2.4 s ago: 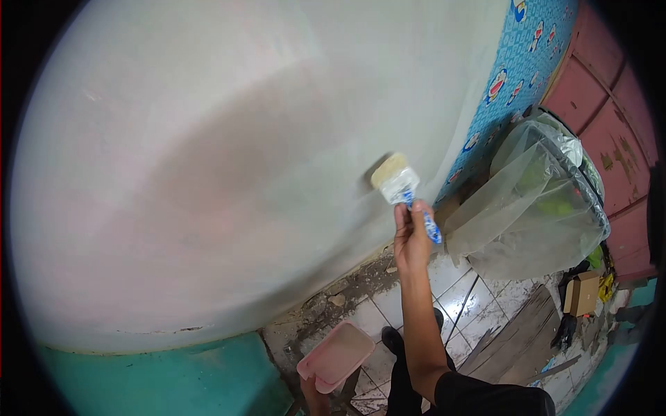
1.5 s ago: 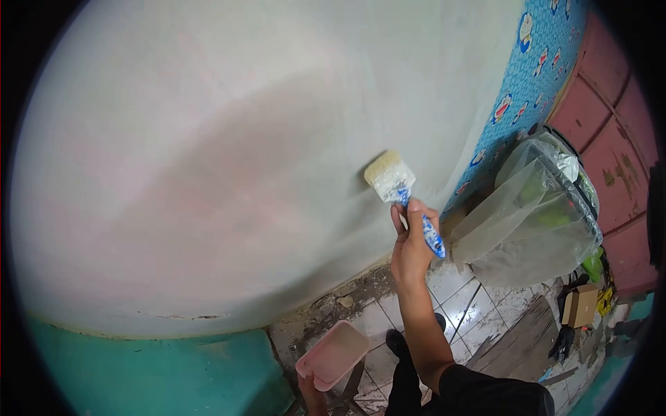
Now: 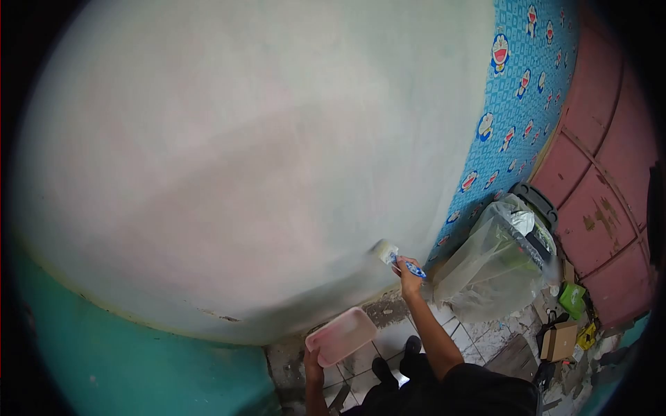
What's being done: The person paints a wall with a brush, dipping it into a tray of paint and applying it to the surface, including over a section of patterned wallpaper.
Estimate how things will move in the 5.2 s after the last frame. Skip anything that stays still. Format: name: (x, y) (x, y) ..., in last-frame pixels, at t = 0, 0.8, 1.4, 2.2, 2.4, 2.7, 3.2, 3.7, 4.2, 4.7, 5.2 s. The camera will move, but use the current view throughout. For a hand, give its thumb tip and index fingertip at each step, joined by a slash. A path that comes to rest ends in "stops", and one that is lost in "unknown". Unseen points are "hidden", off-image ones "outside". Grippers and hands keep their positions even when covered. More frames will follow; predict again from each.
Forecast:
paintbrush with blue and white handle: (396, 260) (456, 267) (429, 273) (417, 280) (414, 280) (421, 271) (409, 258) (407, 278) (407, 270) (415, 244) (404, 279)
pink plastic paint tray: (341, 336) (422, 293) (415, 289) (384, 290) (375, 292) (370, 286) (359, 296) (355, 306) (351, 310) (344, 298) (342, 310)
left hand: (317, 349)/(318, 339) (397, 297)/(397, 289) (393, 285)/(395, 278) (359, 287)/(362, 282) (348, 287)/(353, 283) (346, 285)/(349, 281) (339, 291)/(341, 288) (340, 300)/(342, 303) (329, 299)/(333, 302) (323, 289)/(328, 290) (319, 299)/(325, 301)
right hand: (400, 259)/(401, 259) (454, 266)/(456, 267) (424, 272)/(429, 271) (424, 276)/(423, 278) (419, 279)/(421, 279) (427, 272)/(426, 272) (414, 261)/(413, 260) (410, 278)/(409, 278) (408, 266)/(407, 267) (420, 247)/(419, 247) (405, 280)/(405, 280)

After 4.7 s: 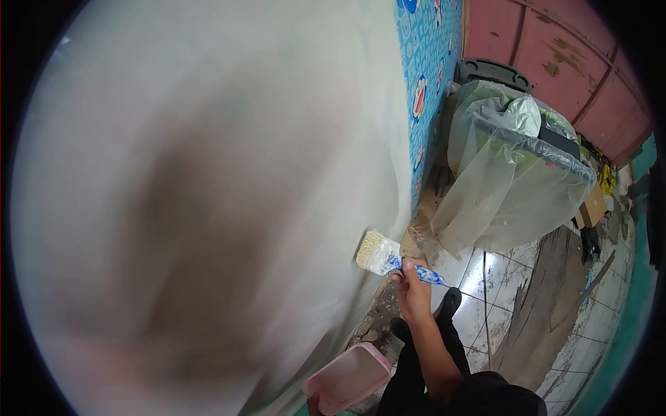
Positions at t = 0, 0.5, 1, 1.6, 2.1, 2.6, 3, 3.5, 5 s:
paintbrush with blue and white handle: (396, 262) (401, 265) (395, 272) (393, 259) (401, 270) (392, 272) (396, 273) (402, 254) (405, 233)
pink plastic paint tray: (348, 379) (357, 369) (353, 371) (348, 373) hidden hidden hidden hidden (361, 366)
left hand: (315, 393)/(323, 376) (322, 382)/(331, 370) unknown
right hand: (407, 264)/(405, 262) (404, 265)/(404, 265) (396, 269)/(394, 268) (402, 261)/(400, 258) (401, 266)/(400, 266) (403, 273)/(402, 269) (401, 272)/(400, 271) (401, 252)/(402, 252) (413, 233)/(410, 230)

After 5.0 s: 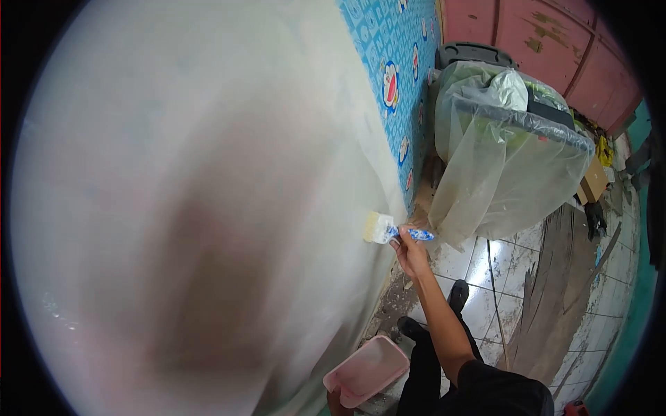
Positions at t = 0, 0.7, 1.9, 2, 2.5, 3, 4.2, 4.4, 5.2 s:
paintbrush with blue and white handle: (395, 231) (403, 237) (404, 234) (404, 236) (397, 269) (399, 146) (474, 137) (522, 180) (491, 210)
pink plastic paint tray: (366, 371) (373, 372) (373, 369) (371, 369) (368, 374) (361, 392) (441, 294) (461, 283) (478, 255)
left hand: (340, 385)/(339, 375) (348, 379)/(349, 370) (351, 378)/(350, 371) (348, 380)/(347, 371) (344, 384)/(343, 374) (321, 411)/(323, 389) (405, 340)/(392, 314) (421, 326)/(403, 301) (442, 292)/(419, 271)
right hand: (404, 229)/(401, 227) (404, 232)/(404, 232) (412, 234)/(410, 233) (412, 236)/(409, 234) (395, 263)/(396, 263) (423, 145)/(415, 146) (476, 130)/(467, 129) (521, 182)/(516, 180) (485, 228)/(491, 208)

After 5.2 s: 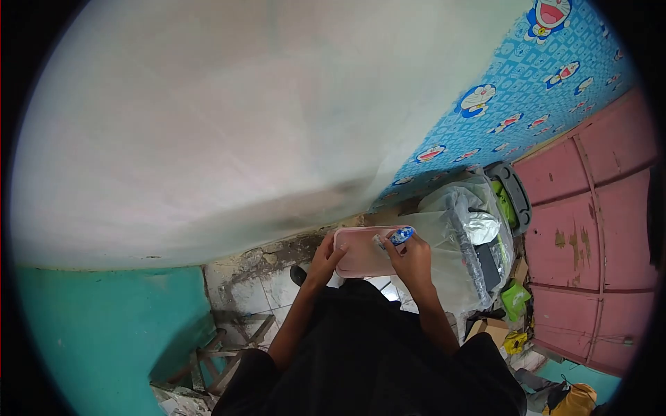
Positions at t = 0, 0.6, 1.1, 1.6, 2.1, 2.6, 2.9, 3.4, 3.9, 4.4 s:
paintbrush with blue and white handle: (391, 239) (401, 235) (424, 185) (399, 185) (385, 210) (454, 147) (446, 146) (397, 192) (478, 126) (388, 196)
pink plastic paint tray: (371, 252) (370, 244) (340, 230) (309, 239) (308, 246) (315, 238) (317, 233) (318, 241) (311, 232) (314, 239)
left hand: (345, 246)/(345, 232) (340, 240)/(341, 229) (306, 230)/(310, 219) (277, 234)/(280, 224) (277, 241)/(283, 235) (283, 240)/(288, 229) (284, 235)/(289, 222) (284, 242)/(289, 228) (275, 231)/(283, 219) (278, 237)/(284, 223)
right hand: (382, 241)/(392, 240) (400, 230)/(405, 233) (435, 194)/(432, 191) (403, 190)/(402, 185) (388, 207)/(387, 208) (464, 146)/(459, 152) (451, 156)/(449, 155) (400, 186)/(398, 191) (490, 139)/(484, 139) (393, 191)/(392, 196)

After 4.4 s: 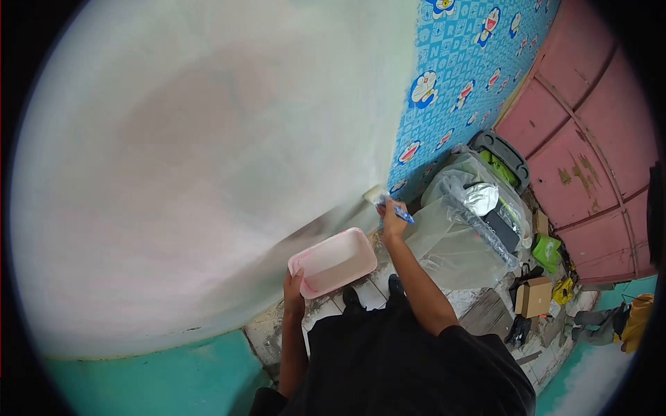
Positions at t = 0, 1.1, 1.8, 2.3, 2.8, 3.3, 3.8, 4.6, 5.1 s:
paintbrush with blue and white handle: (386, 204) (399, 178) (402, 175) (403, 176) (395, 192) (398, 187) (384, 216) (400, 158) (393, 208)
left hand: (301, 270)/(303, 258) (308, 268)/(309, 258) (309, 264)/(310, 255) (305, 267)/(306, 258) (303, 274)/(302, 263) (301, 281)/(301, 270) (303, 282)/(302, 271) (305, 271)/(307, 260) (315, 268)/(316, 259)
right hand: (388, 198)/(389, 202) (401, 170)/(402, 174) (407, 178)/(405, 177) (403, 170)/(404, 174) (400, 192)/(398, 190) (402, 185)/(402, 186) (385, 212)/(384, 212) (408, 162)/(406, 161) (393, 204)/(393, 204)

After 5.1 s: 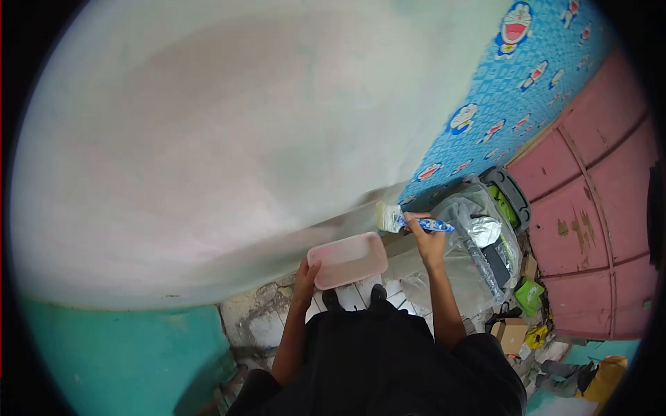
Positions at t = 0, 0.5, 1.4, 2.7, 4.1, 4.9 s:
paintbrush with blue and white handle: (409, 222) (365, 249) (379, 244) (395, 215) (418, 171) (421, 152)
pink plastic paint tray: (348, 260) (354, 264) (354, 258) (314, 273) (303, 278) (308, 278)
left hand: (318, 262)/(319, 254) (330, 263)/(329, 252) (326, 260)/(327, 250) (286, 274)/(289, 263) (274, 280)/(280, 269) (278, 281)/(284, 270)
right hand: (409, 218)/(409, 218) (358, 251)/(364, 248) (373, 239)/(377, 239) (399, 218)/(399, 216) (425, 176)/(423, 177) (428, 142)/(425, 149)

